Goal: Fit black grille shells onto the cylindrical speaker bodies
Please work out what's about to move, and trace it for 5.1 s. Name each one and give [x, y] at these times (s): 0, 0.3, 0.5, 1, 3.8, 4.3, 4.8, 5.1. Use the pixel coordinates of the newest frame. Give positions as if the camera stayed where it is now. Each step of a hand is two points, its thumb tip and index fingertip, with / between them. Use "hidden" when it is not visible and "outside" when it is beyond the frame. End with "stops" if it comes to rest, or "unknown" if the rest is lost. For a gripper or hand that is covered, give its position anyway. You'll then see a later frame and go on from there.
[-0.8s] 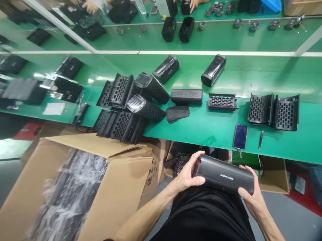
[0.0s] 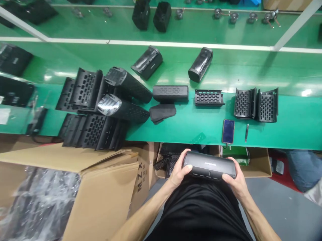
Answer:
black cylindrical speaker: [209, 167] [209, 164] [209, 163] [210, 156] hidden [294, 120] stops
black mesh fabric piece: [163, 112] [163, 112] [163, 112] [163, 112] [162, 112] [186, 112] [196, 93] [206, 95]
left hand: [191, 166]/[190, 151] [192, 152]/[193, 146] [196, 150]/[195, 142] [197, 133]/[197, 133] [168, 114]/[169, 116] [187, 118]/[188, 123] [202, 101]/[203, 105] [200, 101]/[202, 100]

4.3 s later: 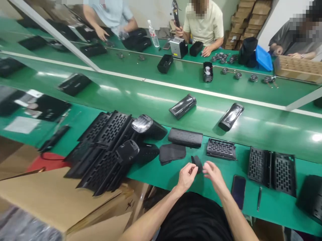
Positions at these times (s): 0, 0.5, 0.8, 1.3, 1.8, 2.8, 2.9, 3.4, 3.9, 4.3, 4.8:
black cylindrical speaker: [231, 116] [231, 116] [231, 116] [231, 116] [231, 116] [231, 116] [231, 116] [231, 116] [231, 116] [231, 116] [243, 120]
black perforated grille shell: [221, 149] [221, 149] [221, 149] [223, 150] [222, 159] [222, 172] [223, 172] [222, 172] [222, 172] [213, 183] [201, 155]
black mesh fabric piece: [197, 164] [212, 151] [220, 149] [223, 154] [225, 163] [226, 172] [227, 173] [227, 172] [228, 172] [220, 180] [202, 150]
left hand: [196, 168]/[196, 172] [215, 155]/[216, 159] [213, 151]/[215, 150] [214, 142]/[213, 143] [214, 163]/[212, 144] [212, 161]/[212, 155] [211, 161]/[211, 155] [208, 162]/[210, 155] [209, 163]/[209, 156] [214, 157]/[221, 169] [197, 139]/[212, 148]
right hand: [203, 162]/[202, 162] [216, 149]/[216, 150] [225, 146]/[227, 147] [232, 144]/[233, 144] [237, 154]/[238, 154] [239, 172]/[239, 165] [240, 173]/[240, 166] [243, 175]/[241, 164] [244, 174]/[240, 165] [235, 173]/[229, 164] [244, 116]/[247, 117]

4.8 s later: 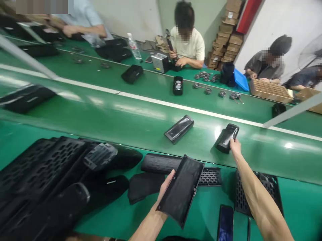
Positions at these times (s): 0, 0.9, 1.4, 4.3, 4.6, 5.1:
black cylindrical speaker: [227, 138] [233, 166] [221, 173] [233, 195] [234, 190] [239, 188]
black perforated grille shell: [181, 190] [189, 184] [182, 212] [193, 197] [193, 202] [193, 207]
black mesh fabric piece: [181, 190] [190, 184] hidden [193, 197] [194, 201] [195, 206]
left hand: [177, 168]/[195, 178] [177, 180]/[194, 172] [174, 213]/[202, 180] [178, 176]/[194, 178] [178, 178]/[198, 176] [177, 185]/[203, 177]
right hand: [228, 134]/[231, 134] [232, 184]/[233, 158] [213, 232]/[228, 175] [219, 239]/[241, 191] [220, 239]/[242, 188] [222, 240]/[245, 187]

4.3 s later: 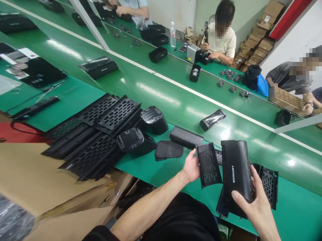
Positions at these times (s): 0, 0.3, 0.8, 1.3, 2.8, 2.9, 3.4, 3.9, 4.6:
black cylindrical speaker: [237, 177] [238, 174] [242, 174] [231, 169] [240, 152] [248, 158] [249, 164] [245, 158] [230, 163]
black mesh fabric piece: [209, 165] [213, 164] [216, 165] hidden hidden hidden hidden hidden hidden
left hand: [198, 148]/[211, 152] [204, 146]/[219, 148] [206, 147]/[223, 149] [211, 151]/[225, 150] [222, 137]/[225, 125] [225, 143]/[223, 116] [222, 162]/[236, 124] [220, 155]/[228, 122] [220, 176]/[220, 139]
right hand: [233, 184]/[250, 166] [235, 182]/[253, 161] [237, 182]/[257, 160] [230, 180]/[244, 155] [235, 170]/[267, 163] [243, 175]/[272, 164] [255, 186]/[276, 161] [269, 188]/[282, 160] [232, 180]/[244, 152]

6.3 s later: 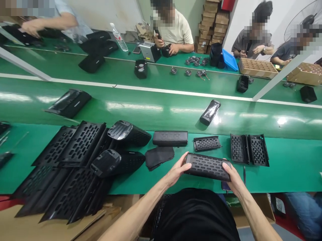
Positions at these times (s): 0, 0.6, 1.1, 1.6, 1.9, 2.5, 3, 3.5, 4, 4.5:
black cylindrical speaker: [208, 167] [271, 175] [275, 168] [278, 162] stops
black perforated grille shell: [208, 167] [272, 177] [278, 170] [283, 162] stops
black perforated grille shell: [207, 143] [207, 143] [207, 143] [207, 143] [207, 143] [205, 143] [207, 148] [207, 157] [207, 160] [210, 158]
black mesh fabric piece: [159, 157] [159, 157] [158, 157] [177, 160] [191, 155] [205, 145] [207, 149] [207, 157] [207, 160] [210, 159]
left hand: [190, 162]/[191, 153] [192, 163]/[190, 157] [164, 158]/[163, 161] [181, 162]/[182, 165] [194, 161]/[195, 163] [197, 146]/[195, 145] [195, 146]/[192, 149] [192, 156]/[188, 155] [191, 159]/[188, 157] [194, 159]/[190, 157]
right hand: [223, 163]/[221, 158] [300, 194]/[294, 180] unknown

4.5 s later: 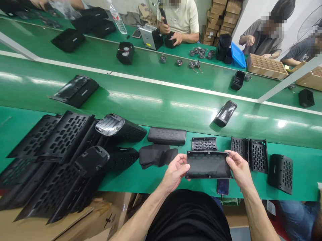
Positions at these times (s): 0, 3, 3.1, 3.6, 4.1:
black cylindrical speaker: [225, 114] [222, 107] [221, 109] [211, 137] [227, 142]
black perforated grille shell: [209, 165] [182, 134] [183, 133] [187, 142] [178, 154]
black mesh fabric piece: [209, 165] [174, 125] [174, 126] [174, 144] [157, 165]
left hand: [191, 164]/[187, 160] [166, 126]/[192, 126] [167, 128]/[193, 126] [177, 139]/[194, 130] [158, 155]/[187, 140]
right hand: [225, 157]/[224, 152] [220, 105]/[223, 105] [221, 107]/[222, 108] [213, 152]/[220, 118] [224, 151]/[234, 126]

